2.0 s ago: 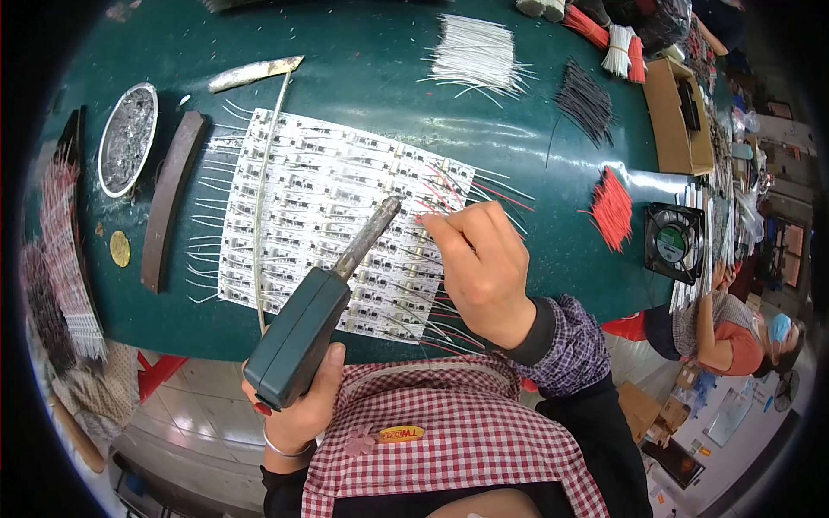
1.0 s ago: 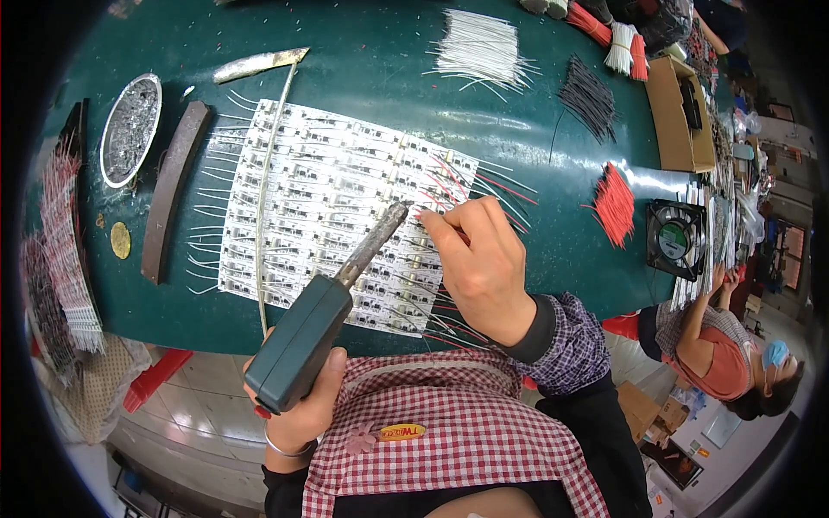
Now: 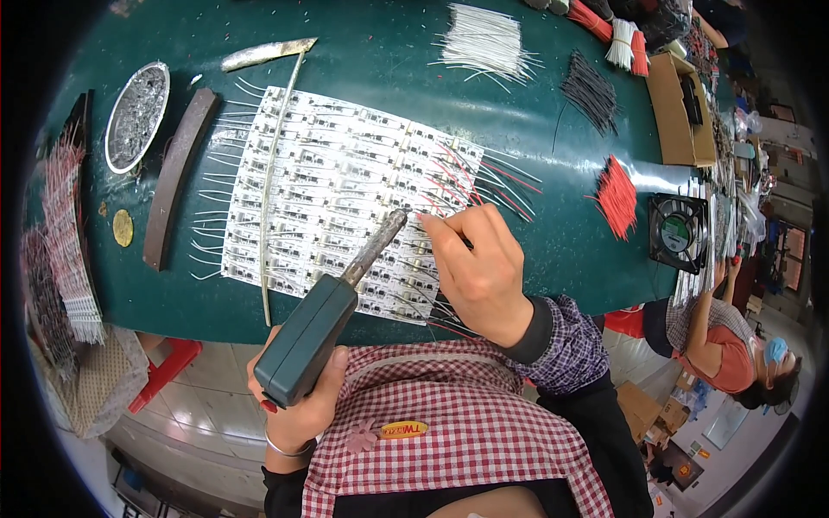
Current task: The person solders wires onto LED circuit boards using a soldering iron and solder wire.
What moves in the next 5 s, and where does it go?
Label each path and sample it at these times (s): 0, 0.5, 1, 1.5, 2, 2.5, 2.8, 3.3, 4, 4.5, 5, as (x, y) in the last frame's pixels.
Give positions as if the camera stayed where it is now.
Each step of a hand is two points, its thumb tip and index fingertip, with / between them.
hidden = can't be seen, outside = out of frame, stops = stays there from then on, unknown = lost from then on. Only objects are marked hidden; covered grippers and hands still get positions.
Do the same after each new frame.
dark green soldering gun: (319, 321) (321, 320) (305, 325) (307, 333) (321, 333) (309, 337) (304, 338) (306, 343) (321, 342) (297, 346) (299, 353)
small bunch of red wires: (422, 215) (421, 215) (442, 234) (416, 234) (417, 231) (418, 230) (436, 240) (420, 250) (415, 245) (432, 251) (413, 267)
left hand: (337, 352)/(322, 335) (342, 351)/(327, 334) (332, 355)/(318, 341) (328, 362)/(304, 333) (338, 361)/(326, 343) (333, 367)/(321, 350) (331, 367)/(319, 348) (330, 371)/(318, 355) (340, 373)/(328, 358) (319, 376)/(302, 350) (325, 381)/(308, 360)
right hand: (443, 237)/(427, 218) (444, 238)/(428, 217) (468, 261)/(459, 232) (436, 250)/(423, 238) (434, 248)/(424, 236) (435, 249)/(426, 236) (453, 257)/(446, 248) (429, 262)/(426, 258) (427, 256)/(423, 255) (445, 270)/(442, 261) (421, 272)/(427, 275)

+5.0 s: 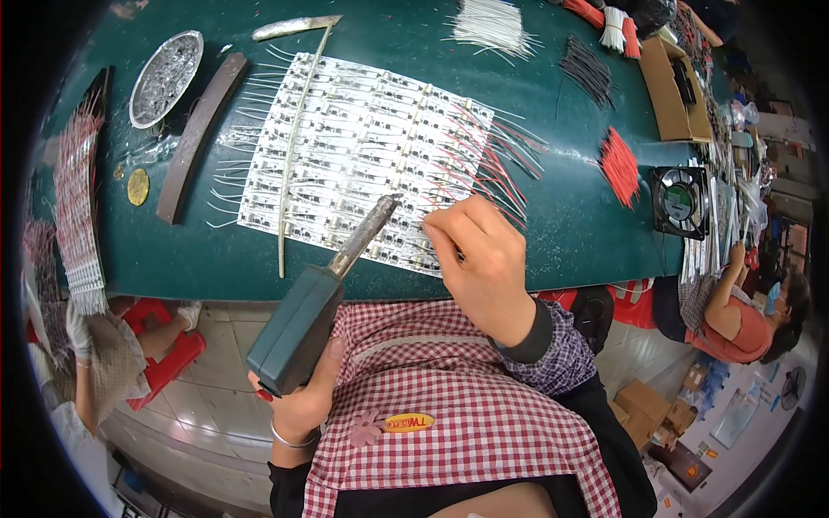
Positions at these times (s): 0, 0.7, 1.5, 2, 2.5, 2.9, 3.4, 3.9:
dark green soldering gun: (307, 312) (328, 313) (271, 290) (283, 299) (289, 303) (285, 307) (308, 327) (328, 322)
small bunch of red wires: hidden hidden hidden hidden (617, 169) (586, 169) (420, 233) (421, 235)
left hand: (333, 342)/(315, 322) (348, 348)/(337, 331) (303, 323)/(285, 295) (315, 328)/(291, 298) (317, 334)/(289, 301) (315, 336)/(289, 308) (331, 356)/(312, 329) (350, 352)/(338, 340)
right hand: (433, 226)/(439, 226) (431, 221)/(431, 220) (609, 178)/(615, 178) (611, 173)/(615, 173) (622, 171)/(624, 168) (591, 181)/(590, 171) (435, 249)/(428, 239) (437, 251)/(429, 241)

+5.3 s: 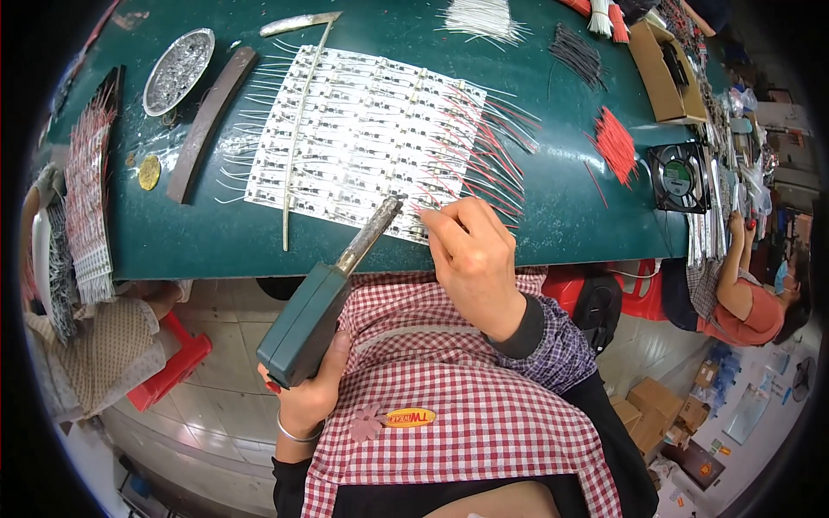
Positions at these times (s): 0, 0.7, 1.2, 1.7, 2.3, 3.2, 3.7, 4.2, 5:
dark green soldering gun: (315, 307) (314, 314) (327, 313) (319, 315) (304, 320) (317, 328) (325, 325) (223, 294) (158, 160)
small bunch of red wires: (420, 211) (420, 224) (420, 224) (418, 224) (433, 246) (412, 235) (417, 235) (418, 234) (443, 268)
left hand: (340, 338)/(325, 320) (339, 343)/(324, 327) (346, 343)/(335, 330) (343, 346)/(330, 335) (331, 349)/(315, 332) (339, 356)/(326, 341) (349, 357)/(336, 342) (259, 324)/(237, 294) (160, 188)/(141, 216)
right hand: (435, 227)/(427, 215) (433, 239)/(427, 229) (432, 238)/(426, 229) (431, 238)/(425, 227) (452, 259)/(447, 250) (423, 243)/(423, 241) (428, 246)/(433, 249) (427, 242)/(430, 242) (413, 237)/(391, 179)

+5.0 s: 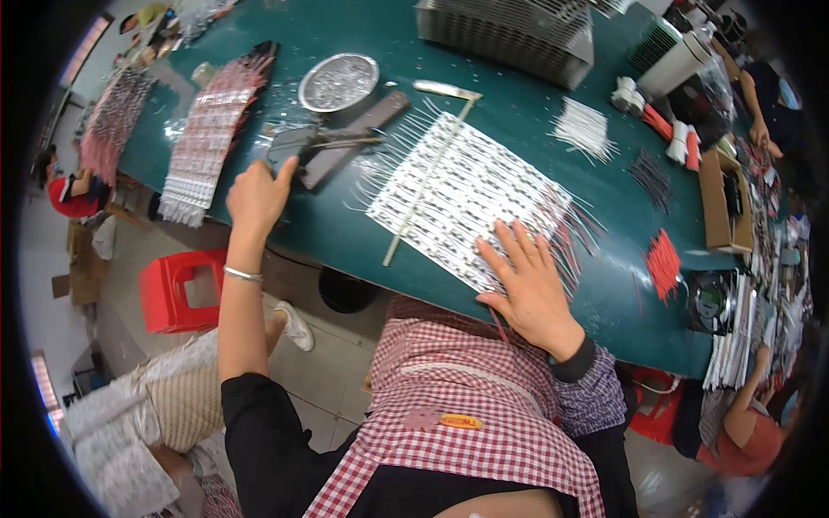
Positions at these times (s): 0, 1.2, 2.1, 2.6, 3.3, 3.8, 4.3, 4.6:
long thin pale stick: (426, 180) (389, 309) (391, 303) (388, 292) (389, 291) (395, 285) (417, 268) (409, 272)
left hand: (290, 166)/(262, 179) (340, 378)/(344, 376) (342, 367)/(343, 365) (337, 359)/(339, 356) (333, 357)/(335, 355) (337, 352)/(338, 350) (354, 340)/(356, 335) (343, 345)/(347, 340)
right hand: (484, 294)/(484, 244) (464, 258)/(461, 234) (453, 246)/(459, 241) (476, 243)/(471, 241) (475, 246)/(472, 242) (473, 248)/(471, 243) (472, 251)/(471, 245) (477, 242)/(476, 235)

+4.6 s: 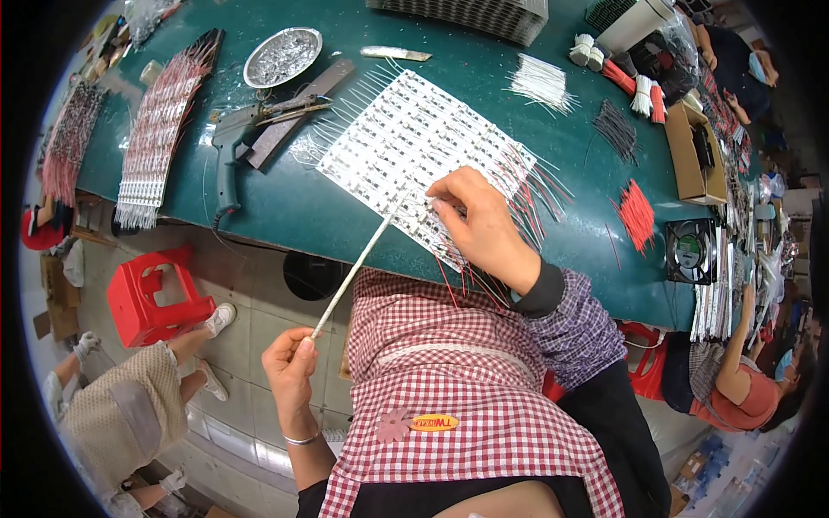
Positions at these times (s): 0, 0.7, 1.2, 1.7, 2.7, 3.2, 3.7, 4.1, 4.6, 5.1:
long thin pale stick: (369, 247) (376, 237) (386, 224) (410, 192) (433, 169) (442, 179) (447, 177) (448, 182) stops
left hand: (309, 338)/(314, 331) (314, 332)/(316, 328) (323, 316)/(325, 314) (353, 275)/(354, 272) (379, 245)/(372, 235) (402, 247)/(391, 238) (386, 241)/(398, 213) (384, 249)/(410, 210) (381, 248)/(409, 203) (382, 260)/(413, 211)
right hand: (439, 206)/(437, 199) (422, 189)/(431, 189) (435, 195)/(436, 189) (455, 196)/(447, 185) (483, 159)/(463, 108) (485, 161)/(479, 133) (505, 162)/(496, 140) (490, 154)/(488, 145) stops

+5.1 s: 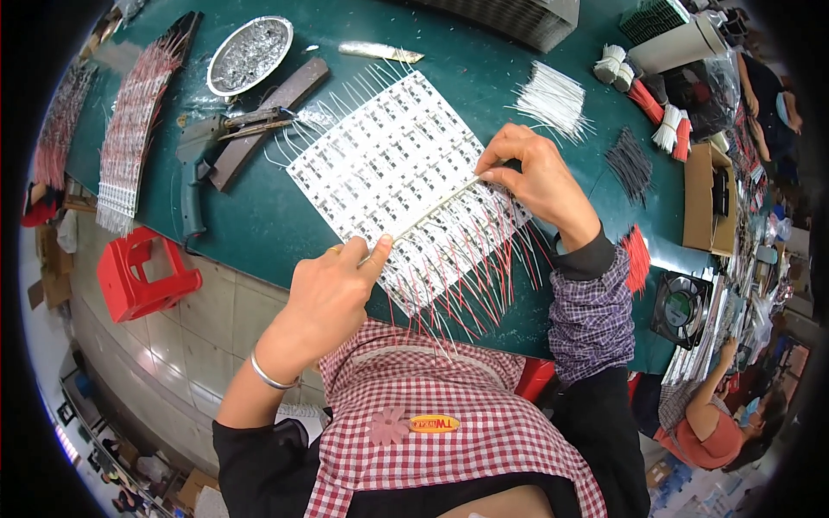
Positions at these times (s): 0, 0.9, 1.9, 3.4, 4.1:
white LED circuit board panel: (408, 189) (408, 189) (407, 187) (411, 206) (404, 203)
long thin pale stick: (433, 210) (428, 212) (400, 169) (388, 146) (363, 143)
left hand: (352, 286)/(386, 238) (356, 286)/(399, 234) (334, 248)/(356, 206) (332, 252)/(344, 198) (313, 236)/(330, 193)
right hand: (486, 179)/(483, 167) (453, 192)/(451, 187) (419, 238)/(412, 230) (459, 216)/(499, 154) (516, 269)/(550, 227)

